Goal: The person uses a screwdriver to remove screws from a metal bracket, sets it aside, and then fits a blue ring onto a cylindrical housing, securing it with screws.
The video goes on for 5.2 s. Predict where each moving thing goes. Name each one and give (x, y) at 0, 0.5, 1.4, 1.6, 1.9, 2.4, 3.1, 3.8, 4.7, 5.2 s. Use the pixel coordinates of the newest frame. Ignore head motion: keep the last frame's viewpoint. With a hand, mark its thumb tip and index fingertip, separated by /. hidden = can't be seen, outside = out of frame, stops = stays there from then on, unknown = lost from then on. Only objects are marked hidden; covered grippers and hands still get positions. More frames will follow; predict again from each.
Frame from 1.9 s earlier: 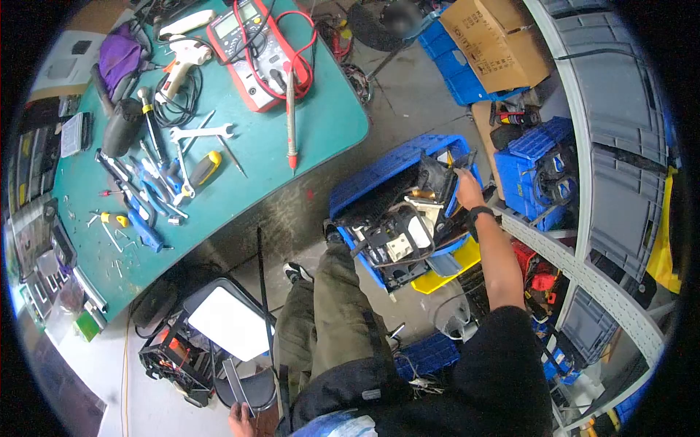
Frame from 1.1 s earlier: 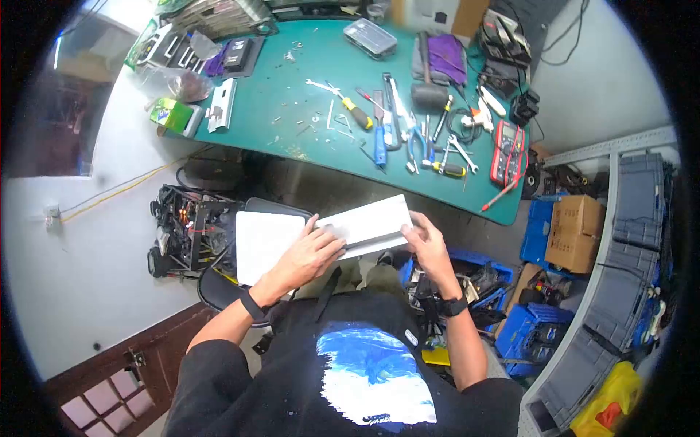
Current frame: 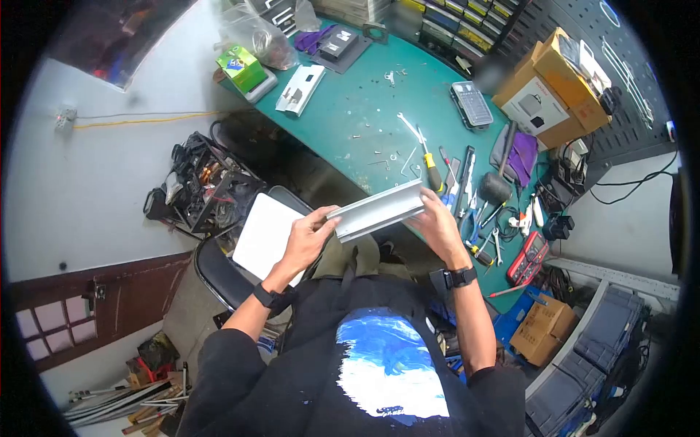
silver metal bracket: (378, 211) (391, 189) (344, 126) (346, 121) (338, 115) (340, 109) (367, 111) (385, 155) (427, 168) (398, 145)
dark flat strip: hidden hidden (342, 130) (343, 126) (330, 127) (348, 112) (374, 114) (390, 162) (435, 172) (405, 150)
yellow and black screwdriver: (431, 167) (431, 167) (431, 167) (431, 167) (431, 167) (431, 167) (440, 180) (410, 213) (451, 232) (478, 197)
left hand: (336, 220)/(336, 210) (345, 198)/(348, 188) (329, 115)/(336, 115) (332, 107)/(341, 105) (338, 116)/(346, 122) (347, 99)/(349, 106) (376, 95)/(384, 105) (401, 145)/(400, 152) (441, 154)/(436, 157) (400, 124)/(402, 125)
right hand: (425, 198)/(415, 187) (440, 178)/(426, 167) (370, 131)/(376, 129) (360, 136)/(362, 132) (357, 120)/(349, 110) (428, 164)/(441, 152) (437, 177)/(448, 168) (405, 212)/(419, 206) (451, 231)/(460, 230) (487, 199)/(495, 190)

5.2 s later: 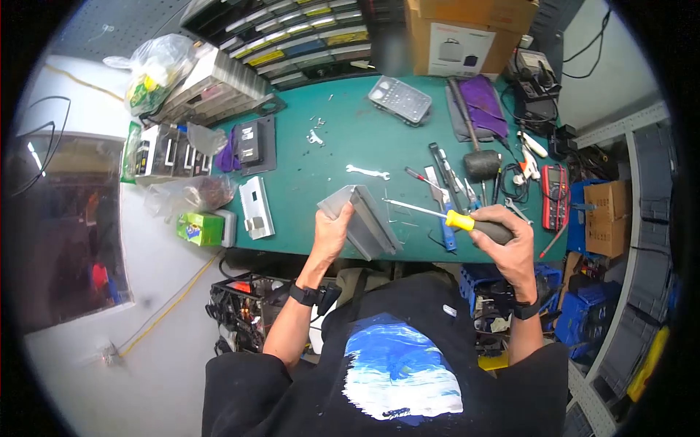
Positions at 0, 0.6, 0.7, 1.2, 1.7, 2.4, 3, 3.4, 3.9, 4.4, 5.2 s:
silver metal bracket: (363, 222) (346, 235) (345, 235) (339, 242) (335, 244) (334, 249) (332, 256) (328, 255) (325, 260) (323, 259) (324, 251)
dark flat strip: (372, 221) (355, 232) (354, 232) hidden hidden hidden hidden hidden hidden hidden hidden
yellow and black screwdriver: (465, 223) (429, 223) (428, 223) (423, 226) (413, 211) (408, 210) (405, 216) (401, 215) (391, 217) (391, 215) (398, 212)
left hand: (349, 203)/(353, 198) (340, 218)/(345, 215) (339, 219)/(343, 215) (337, 227)/(343, 227) (328, 222)/(335, 222) (326, 230)/(331, 229) (321, 234)/(327, 235) (314, 235)/(323, 234) (304, 236)/(317, 250) (302, 235)/(315, 249) (304, 225)/(315, 241)
right hand: (473, 234)/(475, 218) (440, 233)/(439, 216) (439, 229)/(438, 214) (437, 222)/(435, 222) (431, 200)/(429, 185) (436, 195)/(431, 200) (426, 194)/(425, 199) (424, 203)/(424, 196) (415, 205)/(417, 193) (410, 204)/(414, 188) (421, 199)/(420, 188)

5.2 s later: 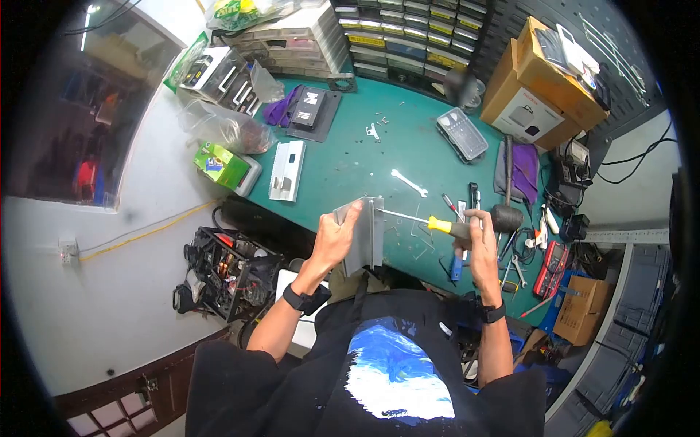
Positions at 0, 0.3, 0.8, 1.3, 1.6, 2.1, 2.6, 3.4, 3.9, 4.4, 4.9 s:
silver metal bracket: (363, 235) (362, 238) (365, 239) (368, 234) (371, 230) (374, 231) (367, 229) (373, 219) (361, 194) (365, 192) (364, 188)
dark flat strip: hidden hidden hidden hidden hidden (381, 231) (375, 225) (382, 214) (372, 193) stops
yellow and black screwdriver: (444, 226) (445, 224) (446, 225) (447, 221) (447, 220) (450, 221) (459, 229) (462, 242) (459, 244) (453, 242) (448, 238)
left hand: (357, 203)/(355, 223) (355, 206)/(353, 226) (360, 206)/(356, 227) (363, 202)/(361, 222) (366, 196)/(363, 217) (367, 196)/(367, 215) (350, 192)/(363, 202) (374, 218)/(369, 198) (368, 210)/(364, 195) (372, 209)/(366, 194) (371, 204)/(366, 192)
right hand: (467, 224)/(467, 215) (463, 229)/(470, 214) (460, 229)/(466, 215) (459, 223)/(467, 210) (459, 225)/(465, 214) (462, 229)/(464, 219) (468, 232)/(470, 227) (483, 245)/(484, 238) (481, 248)/(484, 239) (471, 243)/(475, 235) (468, 231)/(466, 235)

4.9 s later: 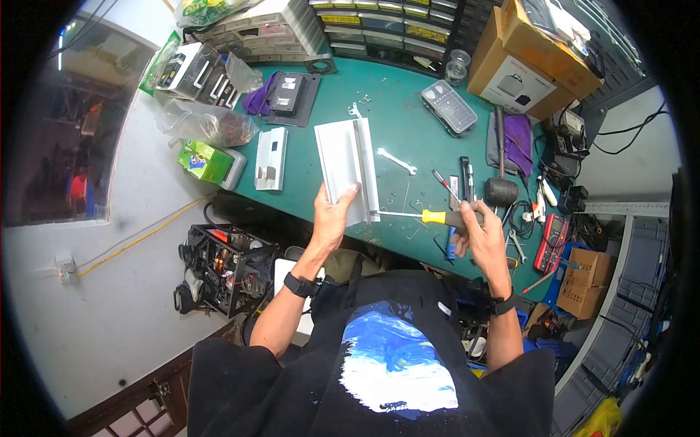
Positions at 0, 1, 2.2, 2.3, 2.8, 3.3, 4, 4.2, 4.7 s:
silver metal bracket: (347, 170) (342, 176) (349, 182) (351, 183) (348, 182) (350, 182) (352, 188) stops
dark flat strip: (360, 172) (351, 179) (331, 193) (334, 192) (332, 188) (338, 188) (340, 195) stops
right hand: (459, 208)/(458, 212) (454, 218)/(462, 195) (451, 218)/(456, 203) (454, 215)/(460, 199) (452, 216)/(458, 203) (449, 221)/(460, 200) (452, 212)/(458, 195) stops

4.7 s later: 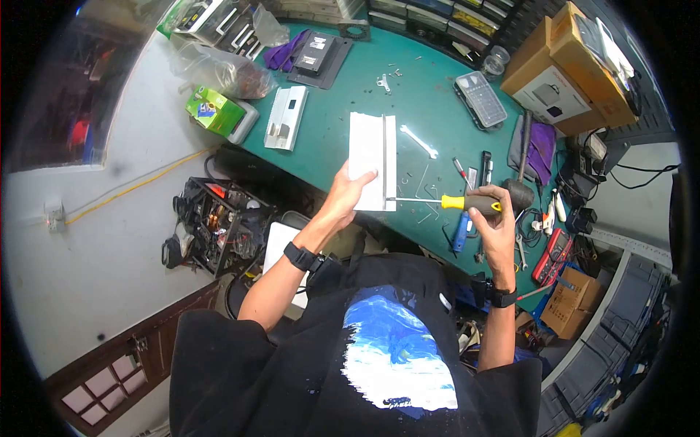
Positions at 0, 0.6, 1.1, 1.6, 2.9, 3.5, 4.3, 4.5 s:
silver metal bracket: (372, 161) (366, 160) (361, 163) (375, 160) (378, 125) (432, 195) (465, 309) (462, 309)
dark flat strip: (384, 162) (401, 165) (416, 168) (416, 168) (422, 157) (459, 350) (435, 349) (435, 346)
yellow and black screwdriver: (457, 202) (476, 192) (455, 200) (450, 196) (442, 204) stops
left hand: (376, 171)/(371, 157) (369, 169)/(363, 157) (365, 174)/(357, 159) (375, 171)/(372, 157) (368, 128)/(376, 121) (425, 192)/(427, 180) (470, 315)/(465, 297) (467, 315)/(461, 298)
right hand: (473, 206)/(481, 192) (488, 198)/(493, 194) (455, 209)/(467, 204) (456, 207)/(464, 198) (429, 214)/(429, 219) (432, 352)/(426, 351) (419, 340)/(414, 338) (421, 337)/(417, 335)

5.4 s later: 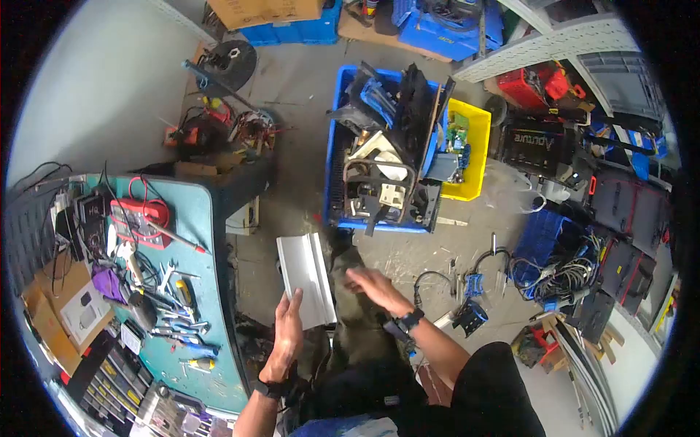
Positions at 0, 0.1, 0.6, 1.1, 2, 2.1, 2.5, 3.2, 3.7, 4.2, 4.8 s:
silver metal bracket: (306, 280) (322, 263) (418, 242) (444, 207) (334, 127) (332, 118) (341, 96) hidden hidden hidden hidden
left hand: (297, 290)/(301, 284) (315, 273)/(319, 269) (328, 290)/(322, 274) (280, 332)/(273, 320) (281, 357)/(277, 347) (281, 358)/(277, 348) (281, 367)/(274, 357) (274, 355)/(269, 344) (270, 317)/(268, 300) (305, 301)/(309, 283) (321, 276)/(327, 270)
right hand: (351, 273)/(347, 280) (347, 290)/(343, 287) (430, 266)/(428, 266) (460, 227)/(453, 234) (339, 134)/(330, 137) (336, 122)/(328, 124) (339, 99)/(332, 98) (344, 100)/(332, 104) (415, 236)/(414, 237) (448, 384)/(451, 383) (409, 401)/(407, 399)

